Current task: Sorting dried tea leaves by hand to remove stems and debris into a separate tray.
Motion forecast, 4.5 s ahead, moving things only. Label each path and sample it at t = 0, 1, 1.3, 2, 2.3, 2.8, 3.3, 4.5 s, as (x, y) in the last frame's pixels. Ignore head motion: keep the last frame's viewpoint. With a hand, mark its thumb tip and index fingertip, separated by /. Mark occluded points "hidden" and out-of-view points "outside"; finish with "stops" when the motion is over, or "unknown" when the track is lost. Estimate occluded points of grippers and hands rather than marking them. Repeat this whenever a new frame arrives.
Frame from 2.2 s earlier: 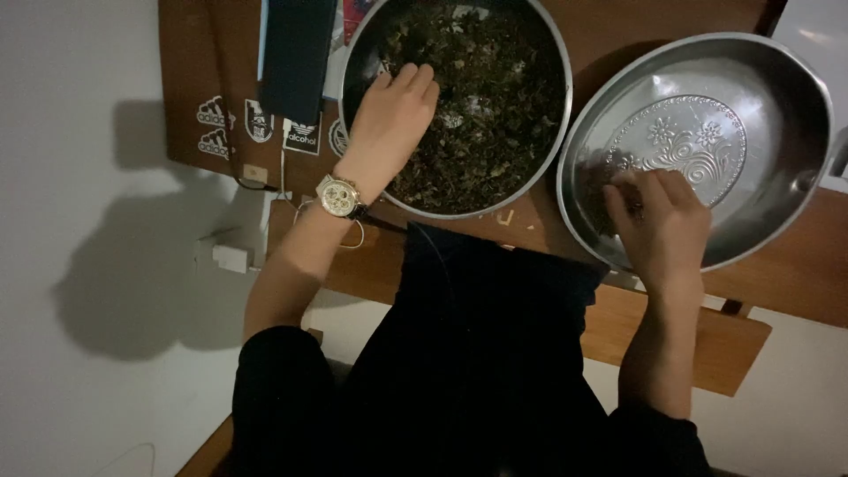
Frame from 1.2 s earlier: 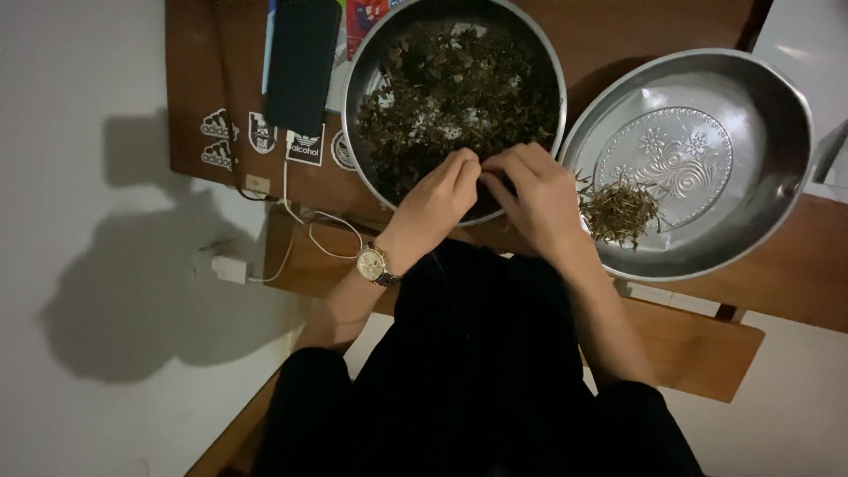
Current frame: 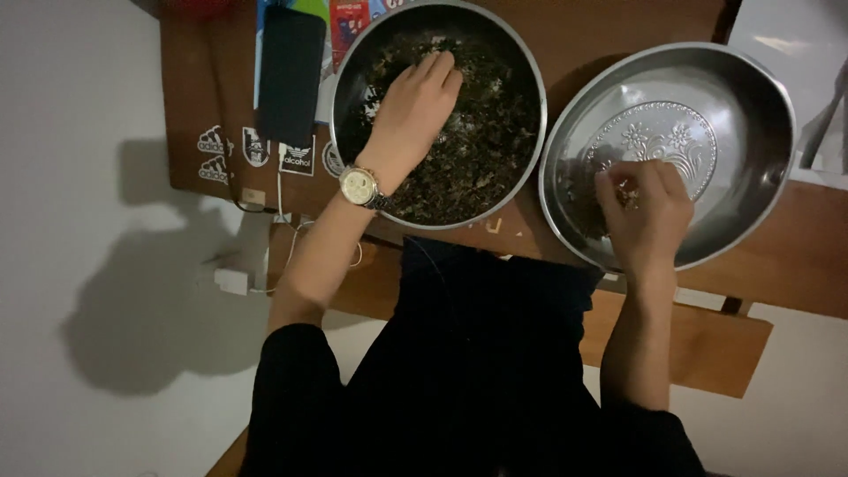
left hand: (425, 100)/(452, 77) (444, 89)/(458, 85) (428, 96)/(462, 79) (446, 107)/(441, 101) (428, 96)/(461, 81) (430, 101)/(467, 84) (442, 99)/(470, 89) (423, 108)/(438, 103)
right hand: (607, 173)/(613, 176) (596, 181)/(602, 182) (595, 182)/(602, 184) (588, 184)/(598, 186) (589, 184)/(598, 187) (588, 186)/(597, 189) (583, 186)/(593, 187) (579, 187)/(588, 189)

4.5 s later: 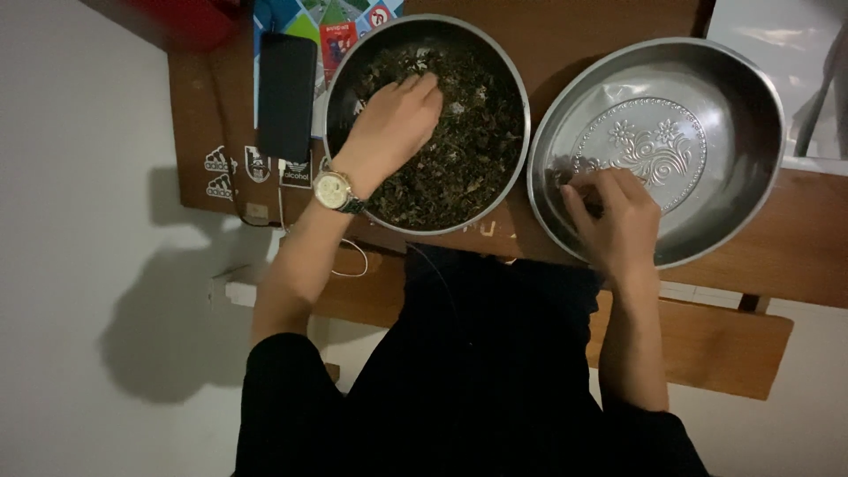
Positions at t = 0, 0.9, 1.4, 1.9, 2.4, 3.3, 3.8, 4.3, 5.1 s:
left hand: (413, 117)/(426, 111) (402, 127)/(441, 101) (412, 123)/(444, 109) (448, 144)/(459, 140) (504, 201)/(513, 206) (409, 102)/(426, 78) (390, 134)/(419, 98) (415, 109)/(409, 99) (409, 112)/(422, 116)
right hand: (568, 185)/(576, 187) (567, 186)/(576, 188) (568, 186)/(577, 185) (550, 192)/(560, 188) (511, 204)/(514, 199) (608, 180)/(605, 182) (606, 176)/(605, 178) (599, 184)/(599, 182) (596, 186)/(597, 185)

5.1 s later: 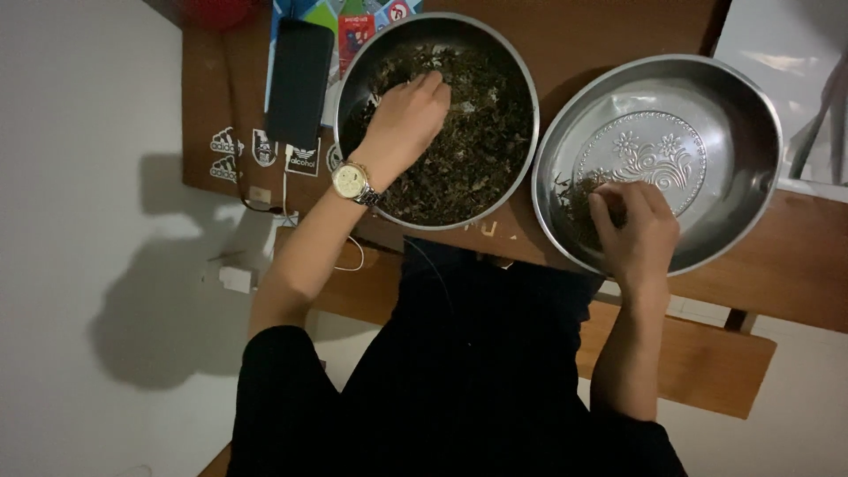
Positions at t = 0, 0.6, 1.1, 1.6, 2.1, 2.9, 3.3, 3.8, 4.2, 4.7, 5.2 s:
small dried tea stem: hidden hidden (449, 114) (463, 157) (478, 190) hidden hidden hidden hidden hidden hidden
left hand: (420, 110)/(433, 115) (437, 110)/(451, 103) (427, 124)/(448, 113) (460, 159)/(465, 155) (470, 193)/(470, 188) (453, 112)/(452, 88) (452, 89)/(458, 60) (443, 95)/(438, 80) (470, 78)/(468, 57) (445, 120)/(455, 96) (439, 79)/(434, 76)
right hand: (598, 195)/(599, 193) (597, 200)/(601, 198) (586, 201)/(592, 197) (526, 202)/(532, 198) (484, 198)/(489, 181) (612, 199)/(608, 197) (611, 197)/(609, 194) (598, 201)/(600, 196) (592, 199)/(596, 194) (588, 200)/(590, 195) (582, 200)/(585, 196)

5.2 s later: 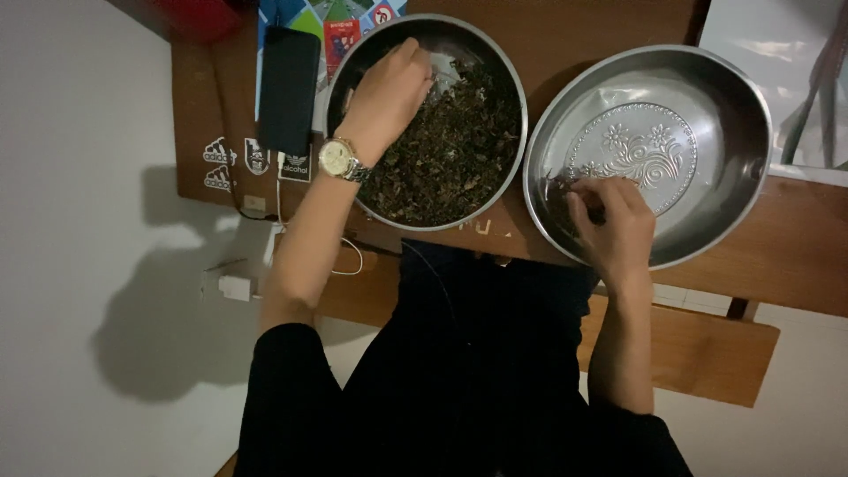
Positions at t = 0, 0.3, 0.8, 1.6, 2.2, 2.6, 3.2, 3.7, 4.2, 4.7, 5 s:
left hand: (426, 78)/(420, 76) (430, 73)/(429, 66) (400, 79)/(421, 71) (401, 93)/(430, 69) (492, 188)/(496, 179) (514, 218)/(515, 225) (452, 119)/(453, 124) (434, 80)/(445, 88) (419, 86)/(445, 86) (426, 86)/(455, 81) (438, 79)/(455, 82)
right hand: (573, 193)/(576, 189) (574, 193)/(576, 190) (573, 194)/(576, 189) (570, 194)/(575, 190) (531, 203)/(535, 198) (520, 213)/(517, 209) (572, 204)/(576, 196) (599, 194)/(599, 192) (595, 191)/(598, 192) stops

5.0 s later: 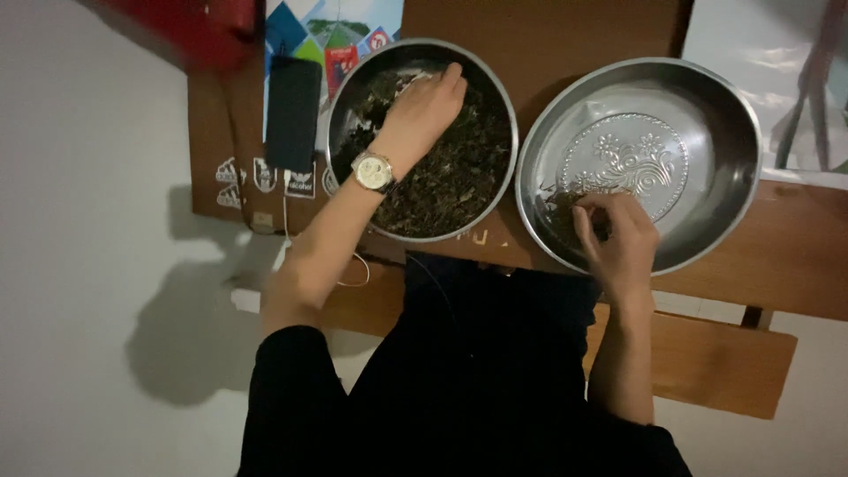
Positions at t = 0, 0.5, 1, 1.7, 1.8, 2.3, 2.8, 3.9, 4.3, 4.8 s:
small dried tea stem: hidden hidden hidden hidden hidden hidden hidden hidden (451, 197) (434, 211)
left hand: (431, 99)/(447, 101) (437, 95)/(463, 71) (419, 148)/(442, 144) (478, 228)/(483, 227) (480, 228)/(484, 227) (450, 189)/(453, 177) (435, 126)/(431, 111) (438, 150)/(435, 150) (453, 197)/(449, 199) (432, 214)/(433, 216)
right hand: (579, 205)/(581, 206) (568, 212)/(564, 212) (552, 213)/(551, 213) (479, 227)/(482, 223) (479, 228)/(483, 222) (564, 209)/(563, 206) (580, 205)/(578, 203) (546, 212)/(544, 208) (492, 214)/(495, 204) (439, 209)/(442, 205)

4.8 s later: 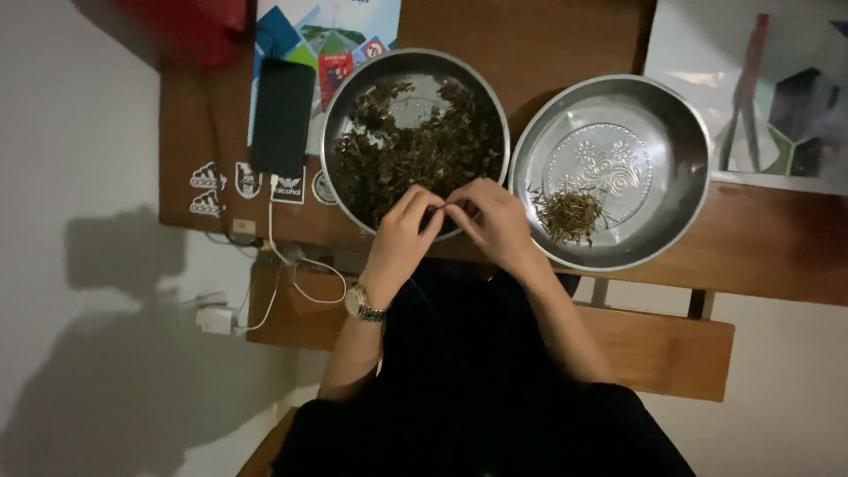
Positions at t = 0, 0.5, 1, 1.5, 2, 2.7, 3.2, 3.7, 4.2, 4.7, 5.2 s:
small dried tea stem: (441, 207) (437, 210) (485, 211) hidden hidden hidden hidden hidden hidden hidden hidden
left hand: (439, 209)/(440, 211) (436, 215)/(434, 214) (459, 209)/(453, 212) (420, 175)/(418, 186) (363, 116)/(359, 102) (368, 114)/(369, 112) (374, 127)/(375, 124) (378, 107)/(372, 114) (388, 105)/(378, 97) (381, 91)/(380, 100) (388, 90)/(390, 87)
right hand: (446, 204)/(449, 200) (443, 208)/(443, 206) (487, 209)/(488, 206) (565, 206)/(572, 204) (570, 206)/(577, 204) (564, 207)/(572, 205) (557, 206)/(562, 205) stops

